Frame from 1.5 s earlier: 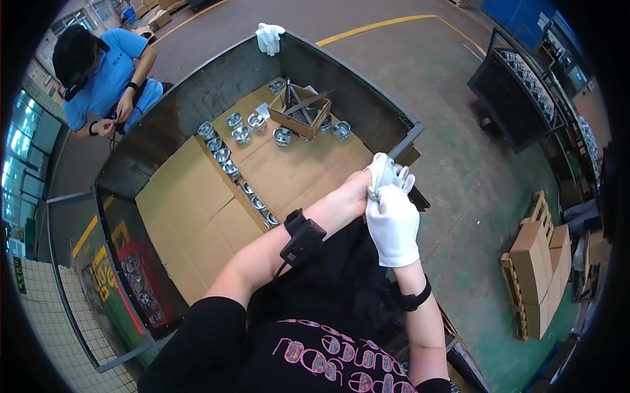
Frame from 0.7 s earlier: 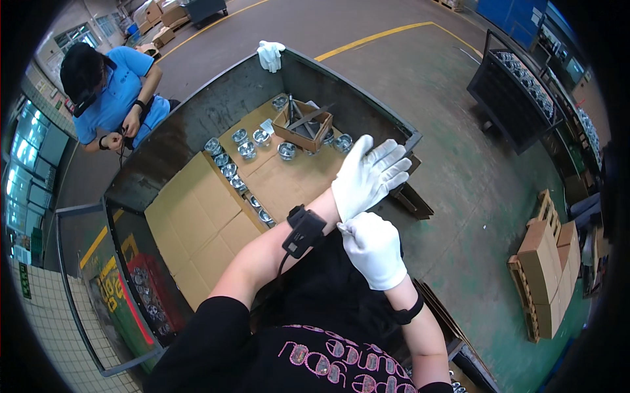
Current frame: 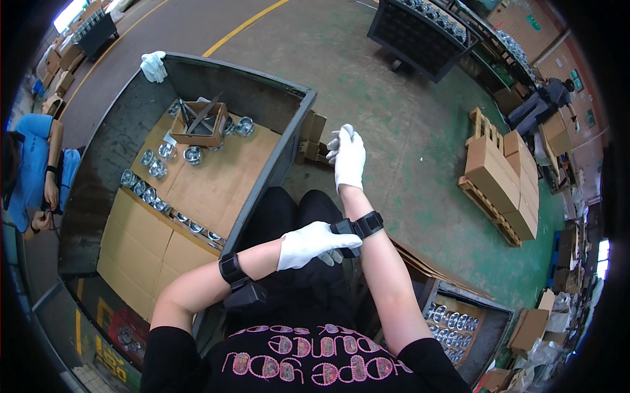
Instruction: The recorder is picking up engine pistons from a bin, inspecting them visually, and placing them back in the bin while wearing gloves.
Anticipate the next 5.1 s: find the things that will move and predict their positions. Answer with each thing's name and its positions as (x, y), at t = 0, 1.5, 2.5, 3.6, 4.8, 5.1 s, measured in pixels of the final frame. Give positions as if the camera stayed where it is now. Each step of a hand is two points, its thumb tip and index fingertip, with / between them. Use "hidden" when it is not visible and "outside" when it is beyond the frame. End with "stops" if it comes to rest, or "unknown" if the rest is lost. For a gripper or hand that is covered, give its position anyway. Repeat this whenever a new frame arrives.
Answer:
small cardboard box of tools: (199, 124) (199, 124) (162, 291) (256, 158) stops
silver engine piston: (193, 155) (193, 155) (193, 155) (189, 160) (269, 246) (276, 245)
left hand: (360, 240)/(354, 248) (177, 144)/(179, 155) (167, 320)/(165, 314) (193, 165)/(191, 165) (252, 243)/(258, 248) (263, 248)/(266, 253)
right hand: (345, 126)/(335, 134) (235, 182)/(238, 181) (236, 183)/(239, 182) (233, 183)/(234, 182) (306, 240)/(291, 225) (299, 239)/(287, 227)

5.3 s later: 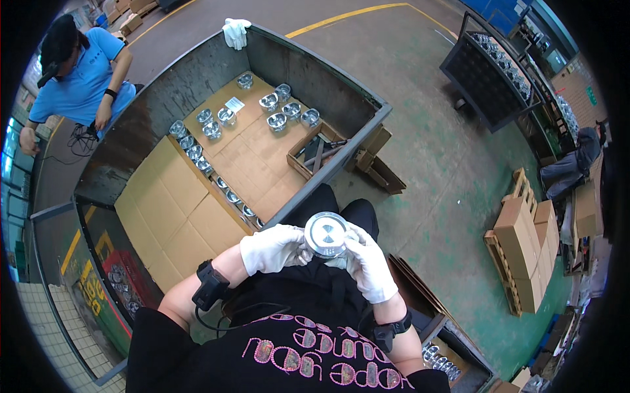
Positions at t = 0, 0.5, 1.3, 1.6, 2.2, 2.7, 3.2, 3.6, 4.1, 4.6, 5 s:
silver engine piston: (327, 235) (331, 238) (349, 252) (343, 232) (348, 231) (351, 237) (351, 237) (344, 240) (346, 239) (356, 221) (342, 209)
left hand: (309, 237)/(311, 242) (315, 242)/(321, 243) (335, 254)/(342, 250) (330, 239)/(337, 240) (339, 245)/(344, 241) (347, 271)/(352, 250) (344, 272)/(350, 250) (343, 271)/(349, 256) (345, 264)/(351, 256) (260, 147)/(265, 152) (260, 140)/(262, 133)
right hand: (346, 237)/(337, 223) (349, 236)/(340, 219) (351, 230)/(346, 221) (371, 230)/(357, 222) (365, 232)/(359, 216) (370, 230)/(360, 211) (370, 231)/(363, 207) (360, 231)/(358, 212) (360, 231)/(358, 211) (379, 225)/(366, 207) (365, 216)/(360, 206)

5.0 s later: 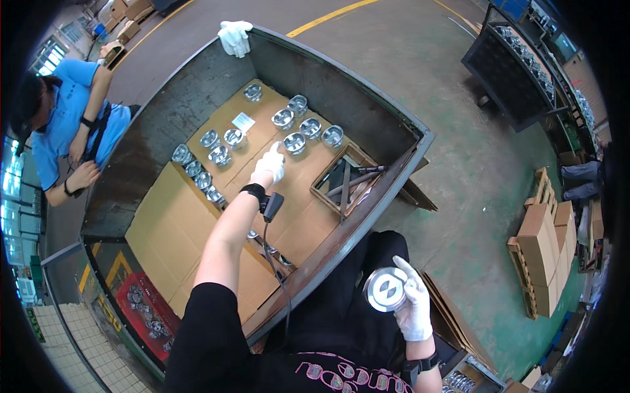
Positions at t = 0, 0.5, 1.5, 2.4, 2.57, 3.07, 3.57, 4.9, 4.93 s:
silver engine piston: (386, 290) (384, 288) (391, 284) (389, 286) (387, 281) (397, 272) (387, 276) (410, 266) (410, 265)
silver engine piston: (294, 143) (287, 178) (317, 248) (301, 222) (281, 190) (291, 156) (292, 165) stops
left hand: (279, 161)/(281, 151) (278, 175)/(283, 175) (289, 245)/(311, 243) (273, 216)/(290, 215) (275, 187)/(277, 184) (290, 160)/(289, 157) (299, 208)/(299, 197) (364, 175)/(367, 174) (361, 173)/(364, 172)
right hand: (406, 283)/(398, 259) (402, 283)/(395, 261) (412, 283)/(403, 263) (410, 284)/(402, 262) (408, 280)/(399, 258) (414, 272)/(414, 250) (406, 275)/(404, 245) (430, 266)/(429, 247) (430, 264)/(428, 246)

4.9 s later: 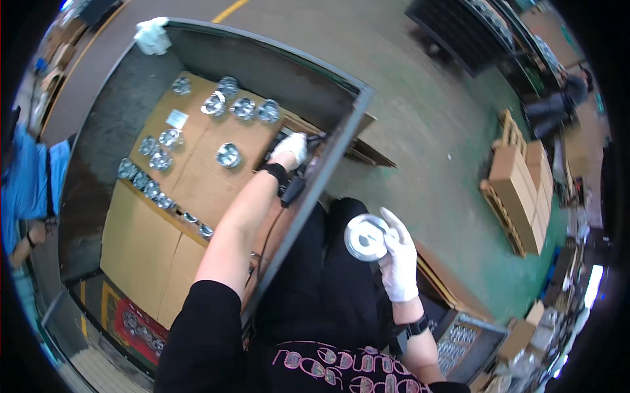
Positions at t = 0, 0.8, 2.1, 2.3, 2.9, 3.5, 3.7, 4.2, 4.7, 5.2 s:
silver engine piston: (367, 238) (353, 261) (330, 317) (334, 326) (287, 293) (279, 286) (251, 296) (130, 390) hidden hidden
black marker pen: (313, 139) (327, 278) (350, 315) (356, 304) outside (387, 372) (369, 370) (352, 392) outside outside
left hand: (302, 146)/(305, 144) (260, 232)/(269, 235) (327, 300)/(339, 301) (334, 307)/(350, 313) (240, 276)/(270, 273) (235, 272)/(257, 269) (203, 289)/(226, 285) outside/(127, 390) (244, 341)/(231, 327) (308, 355)/(296, 336)
right hand: (388, 235)/(385, 212) (374, 260)/(373, 219) (326, 254)/(328, 270) (348, 233)/(344, 246) (336, 344)/(332, 343) (367, 311)/(364, 313) (377, 295)/(372, 293) (369, 292)/(353, 290) (368, 310)/(356, 304) (328, 333)/(326, 333)

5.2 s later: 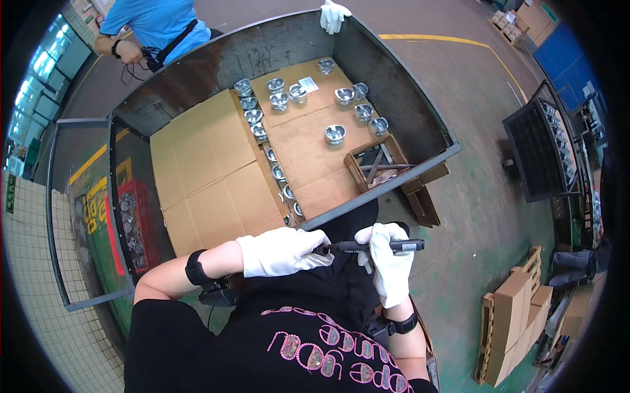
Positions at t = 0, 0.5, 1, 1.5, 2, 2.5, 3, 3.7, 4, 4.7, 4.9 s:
silver engine piston: (335, 135) (335, 135) (335, 135) (332, 142) (325, 173) (399, 255) (373, 255) (397, 244) (399, 248) (405, 242) (408, 248)
black marker pen: (372, 247) (385, 209) (365, 158) hidden hidden hidden hidden hidden hidden hidden hidden
left hand: (325, 266)/(323, 248) (351, 234)/(351, 231) (363, 152)/(355, 155) (337, 148)/(329, 146) (308, 162)/(307, 174) (385, 229)/(371, 235) (254, 287)/(251, 280) (366, 250)/(366, 236) (381, 248)/(376, 231) (390, 254)/(390, 224) (388, 266)/(401, 233)
right hand: (370, 231)/(367, 233) (380, 189)/(369, 206) (364, 184)/(363, 175) (365, 185)/(364, 178) (360, 201)/(358, 187) (395, 267)/(402, 230) (393, 260)/(392, 232) (394, 254)/(404, 239) (397, 253)/(406, 245) (408, 255)/(388, 243) (406, 254)/(384, 237)

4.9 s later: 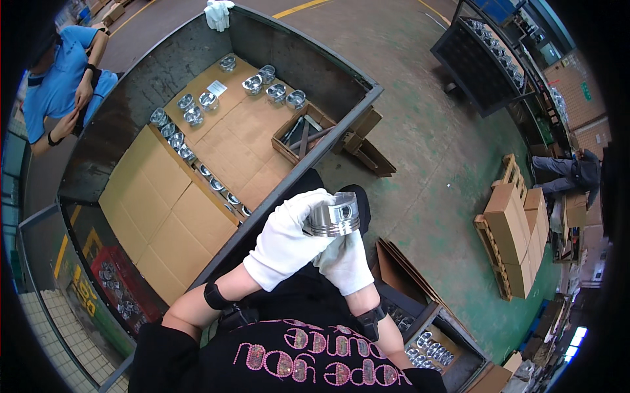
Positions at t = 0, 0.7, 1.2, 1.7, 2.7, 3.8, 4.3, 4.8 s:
silver engine piston: (333, 214) (327, 213) (320, 211) (327, 210) (326, 215) (337, 232) (303, 228) (195, 212)
left hand: (331, 236)/(330, 199) (329, 232)/(322, 189) (329, 230)/(314, 194) (329, 230)/(321, 200) (333, 230)/(316, 195) (336, 252)/(330, 211) (317, 239)/(303, 206) (208, 215)/(200, 215)
right hand: (351, 216)/(322, 208) (358, 216)/(347, 199) (352, 208)/(314, 207) (358, 207)/(329, 199) (350, 218)/(333, 205) (333, 228)/(323, 216) (315, 205)/(296, 201) (280, 204)/(271, 188)

